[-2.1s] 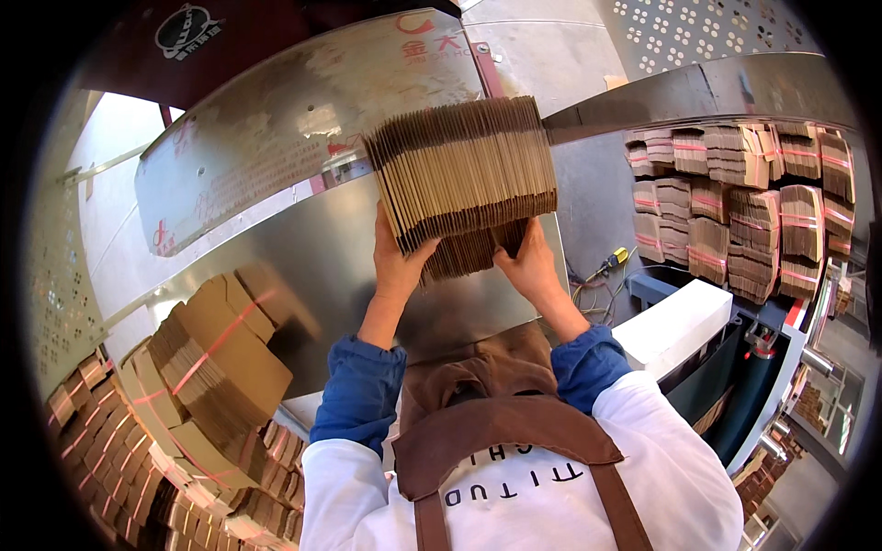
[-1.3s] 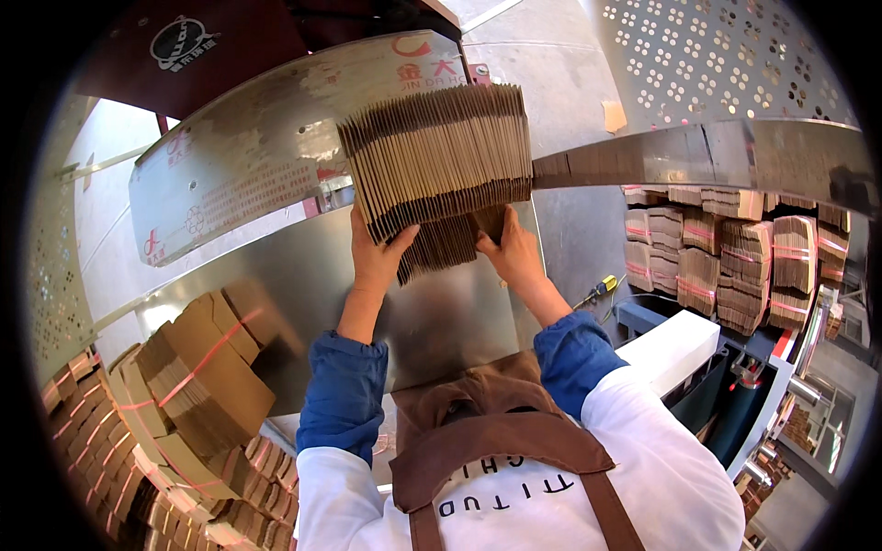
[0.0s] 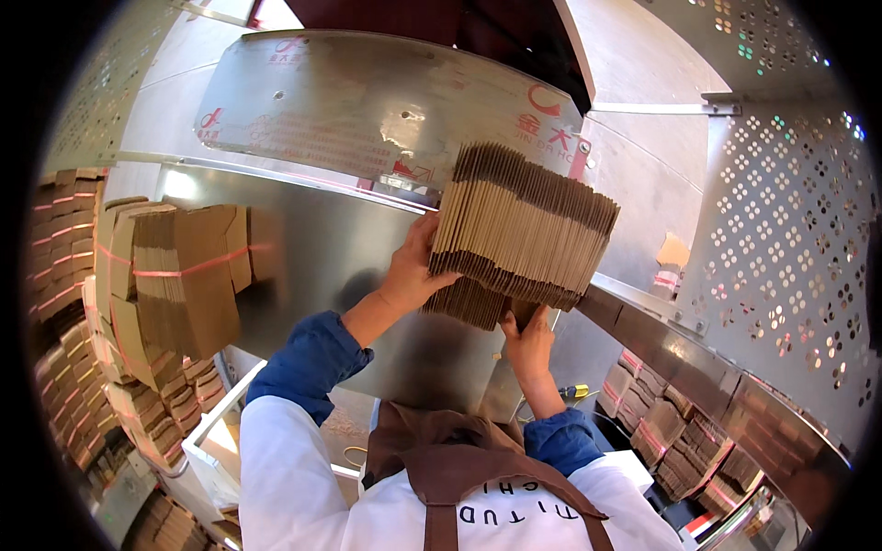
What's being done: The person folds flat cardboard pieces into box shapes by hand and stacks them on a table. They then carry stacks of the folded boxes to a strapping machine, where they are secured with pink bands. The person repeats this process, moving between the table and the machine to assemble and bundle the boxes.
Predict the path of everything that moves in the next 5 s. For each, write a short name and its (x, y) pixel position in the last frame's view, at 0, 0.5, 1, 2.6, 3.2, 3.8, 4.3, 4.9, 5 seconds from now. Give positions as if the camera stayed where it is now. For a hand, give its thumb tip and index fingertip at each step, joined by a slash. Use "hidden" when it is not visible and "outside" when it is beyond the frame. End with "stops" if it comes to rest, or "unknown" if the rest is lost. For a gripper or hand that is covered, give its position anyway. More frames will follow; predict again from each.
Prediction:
stack of folded cardboard boxes: (521, 237) (519, 233) (515, 239) (458, 305) (406, 365) (404, 325) (508, 301) (487, 295) (487, 295)
left hand: (458, 274)/(440, 215) (455, 276)/(434, 215) (449, 283)/(426, 223) (398, 350)/(375, 271) (351, 327)/(355, 285) (342, 352)/(330, 273) (535, 323)/(562, 252) (109, 252)/(105, 215) (113, 252)/(110, 212)
right hand: (507, 315)/(539, 297) (504, 315)/(536, 300) (494, 322)/(526, 307) (472, 383)/(531, 330) (456, 361)/(461, 348) (521, 353)/(502, 325) (549, 371)/(525, 340) (280, 381)/(299, 352) (231, 364)/(244, 325)

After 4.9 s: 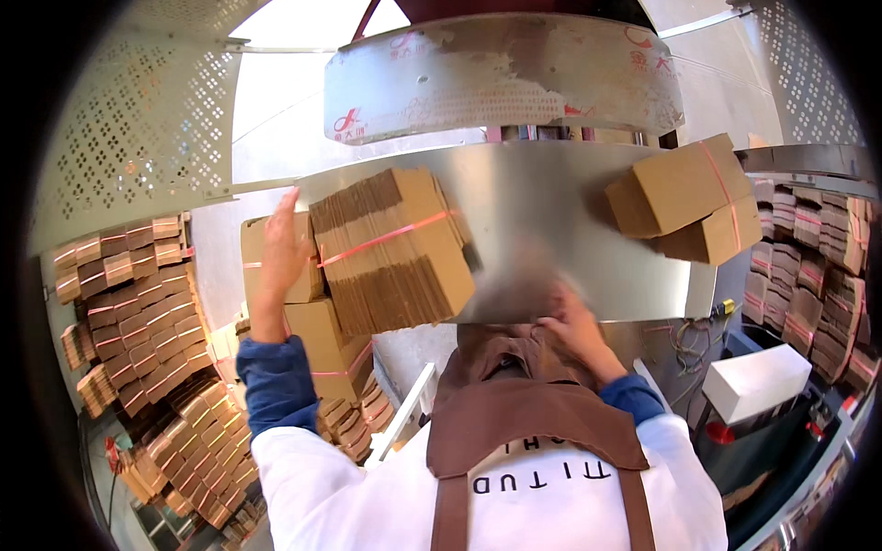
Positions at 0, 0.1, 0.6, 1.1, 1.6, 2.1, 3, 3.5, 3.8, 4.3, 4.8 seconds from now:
stack of folded cardboard boxes: (685, 200) (685, 200) (685, 200) (685, 200) (685, 200) (685, 200) (685, 200) (697, 180) (700, 179) (677, 118) (699, 94)
bundle of folded cardboard boxes: (393, 248) (393, 248) (461, 206) (509, 221) (512, 284) (511, 286) (623, 264) (619, 258) (614, 251) (576, 167) (585, 133)
left hand: (312, 234)/(307, 188) (305, 245)/(299, 197) (362, 187)/(359, 162) (431, 174)/(413, 167) (432, 272)/(431, 249) (446, 285)/(447, 266) (623, 251)/(612, 251) (610, 269)/(609, 260) (599, 247)/(598, 243) (565, 147)/(550, 150) (565, 99)/(555, 106)
right hand: (550, 321)/(562, 285) (491, 322)/(503, 274) (527, 248)/(525, 239) (604, 231)/(577, 236) (586, 245)/(608, 211) (600, 305)/(619, 276) (743, 282)/(745, 267) (765, 215)/(754, 200) (764, 211)/(751, 200) (740, 160)/(728, 158) (739, 156)/(752, 159)

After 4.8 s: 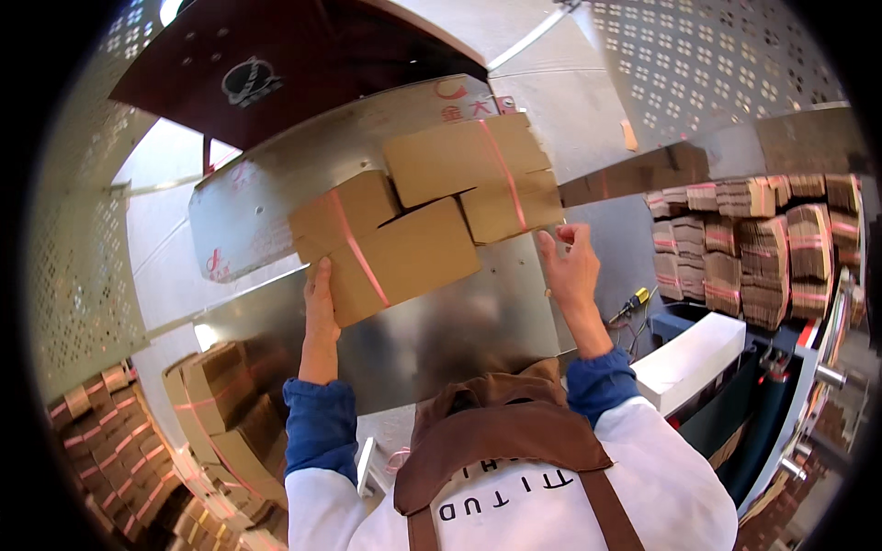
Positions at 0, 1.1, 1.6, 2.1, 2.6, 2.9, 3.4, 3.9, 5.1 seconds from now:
stack of folded cardboard boxes: (475, 174) (490, 191) (486, 185) (489, 182) (500, 195) (489, 191) (488, 183) (487, 183) (429, 229)
bundle of folded cardboard boxes: (382, 248) (381, 252) (385, 252) (390, 245) (405, 241) (403, 246) (383, 244) (377, 239) (506, 325)
left hand: (324, 255)/(332, 250) (315, 264)/(335, 260) (315, 261)/(330, 257) (316, 268)/(331, 268) (326, 292)/(336, 284) (328, 298)/(336, 291) (315, 259)/(328, 256) (313, 151)/(329, 165) (393, 299)/(414, 293)
right hand: (535, 228)/(558, 220) (481, 262)/(458, 240) (472, 269)/(451, 241) (470, 285)/(449, 250) (485, 305)/(465, 269) (485, 312)/(464, 276) (466, 275)/(446, 240) (459, 239)/(446, 205) (567, 255)/(532, 265)

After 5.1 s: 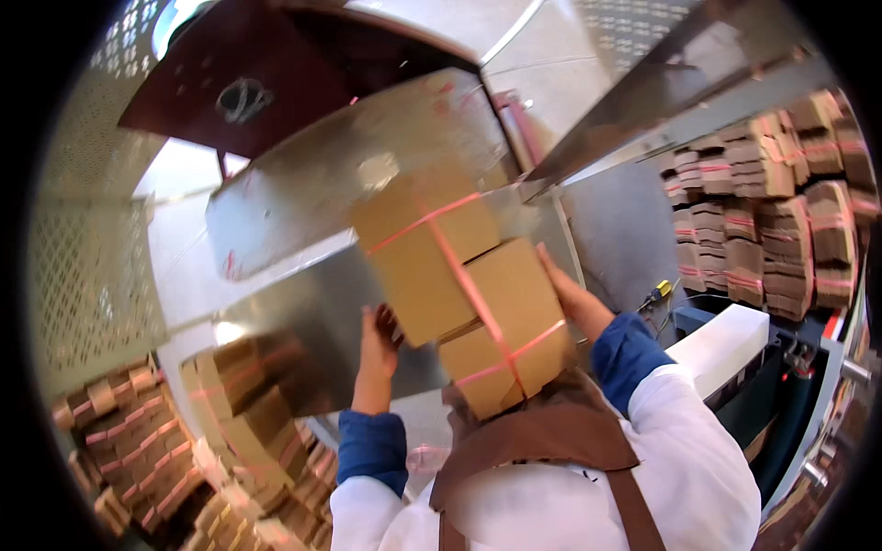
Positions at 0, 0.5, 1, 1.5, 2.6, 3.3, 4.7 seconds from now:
stack of folded cardboard boxes: (427, 248) (423, 216) (533, 169) (533, 169) (533, 169) (483, 199) (487, 208)
bundle of folded cardboard boxes: (507, 333) (517, 298) (558, 287) (558, 287) (558, 287) (539, 300) (537, 318)
cross-strapped double bundle of cardboard boxes: (248, 413) (248, 413) (248, 413) (248, 413) (368, 345) (356, 332) (358, 328)
left hand: (373, 315)/(396, 308) (475, 252)/(471, 242) (456, 272)/(449, 248) (213, 497)/(219, 487) (320, 366)/(343, 349) (305, 326)/(311, 313) (313, 317)/(321, 312)
right hand: (533, 252)/(503, 268) (598, 213)/(562, 224) (686, 262)/(668, 236) (291, 507)/(299, 479) (498, 414)/(503, 374) (561, 249)/(530, 259) (476, 288)/(463, 255)

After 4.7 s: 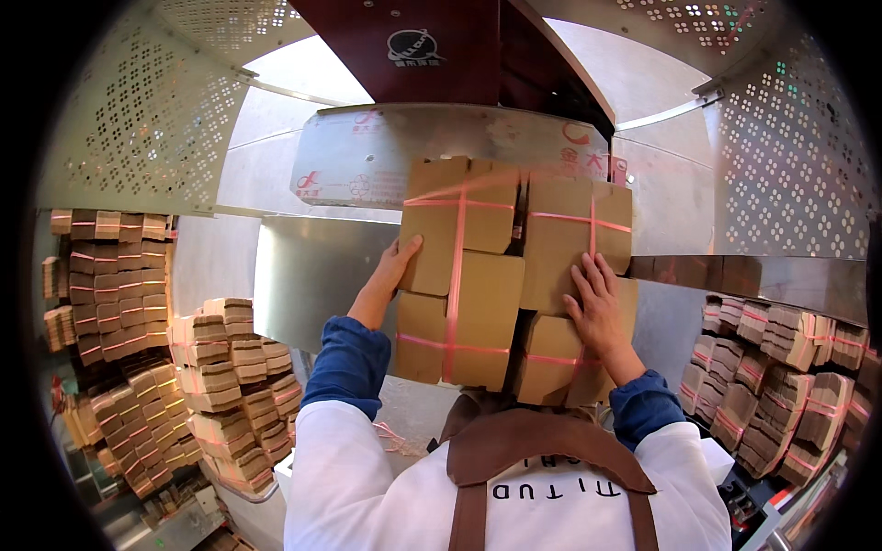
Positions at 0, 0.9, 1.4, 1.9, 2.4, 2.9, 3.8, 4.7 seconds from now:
stack of folded cardboard boxes: (576, 234) (558, 232) (554, 227) (577, 229) (388, 259) (367, 292) (464, 294) (458, 323)
bundle of folded cardboard boxes: (572, 347) (572, 346) (569, 336) (583, 337) (462, 210) (389, 203) (452, 197) (457, 218)
cross-strapped double bundle of cardboard boxes: (458, 271) (559, 278) (556, 280) (436, 257) (347, 369) (480, 364) (575, 320) (583, 268)
left hand: (419, 238)/(419, 236) (436, 227)/(432, 228) (435, 219)/(431, 223) (413, 222)/(419, 221) (402, 414)/(420, 402) (330, 266)/(340, 259) (403, 248)/(399, 244) (424, 204)/(426, 213)
right hand: (570, 299)/(578, 270) (596, 302)/(603, 277) (641, 302)/(634, 295) (617, 287)/(610, 294) (406, 205)/(422, 162) (524, 342)/(543, 325) (602, 305)/(626, 283) (572, 283)/(587, 253)

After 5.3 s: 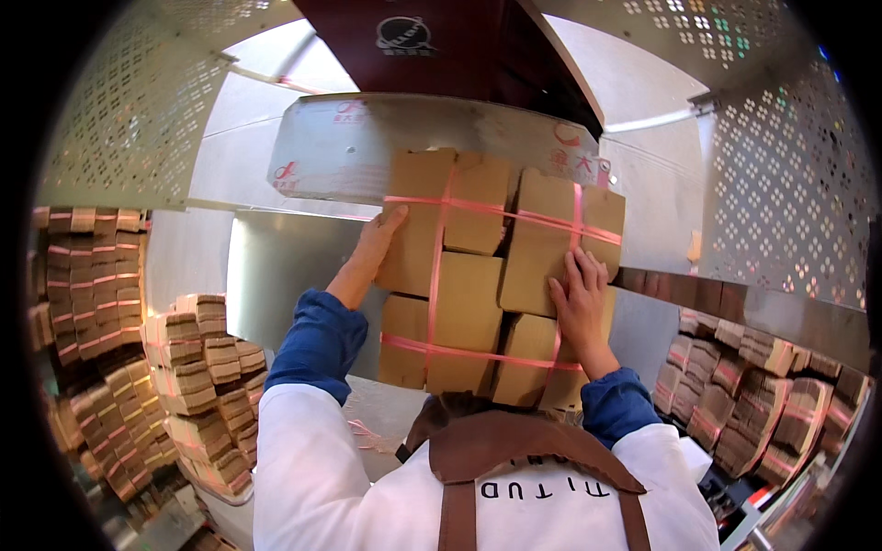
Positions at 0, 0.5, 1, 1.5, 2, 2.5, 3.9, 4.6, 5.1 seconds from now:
stack of folded cardboard boxes: (441, 326) (441, 319) (456, 343) (464, 330) (442, 365) (308, 417) (232, 498) (232, 491) (232, 491)
bundle of folded cardboard boxes: (444, 214) (441, 207) (447, 230) (444, 229) (392, 275) (232, 376) (207, 500) (207, 490) (207, 490)
cross-strapped double bundle of cardboard boxes: (558, 287) (557, 284) (562, 300) (563, 305) (526, 328) (317, 353) (194, 448) (201, 446) (201, 446)
left hand: (402, 207)/(403, 214) (408, 202)/(408, 212) (401, 236)/(404, 233) (370, 267)/(395, 270) (328, 342)/(341, 339) (226, 441)/(233, 428) (223, 530)/(227, 522) (241, 545)/(246, 545) outside
right hand: (555, 283)/(569, 255) (560, 279)/(576, 251) (573, 315)/(581, 288) (612, 328)/(596, 327) (568, 356)/(554, 356) (312, 382)/(313, 381) (177, 456)/(182, 459) (147, 460)/(148, 456) outside

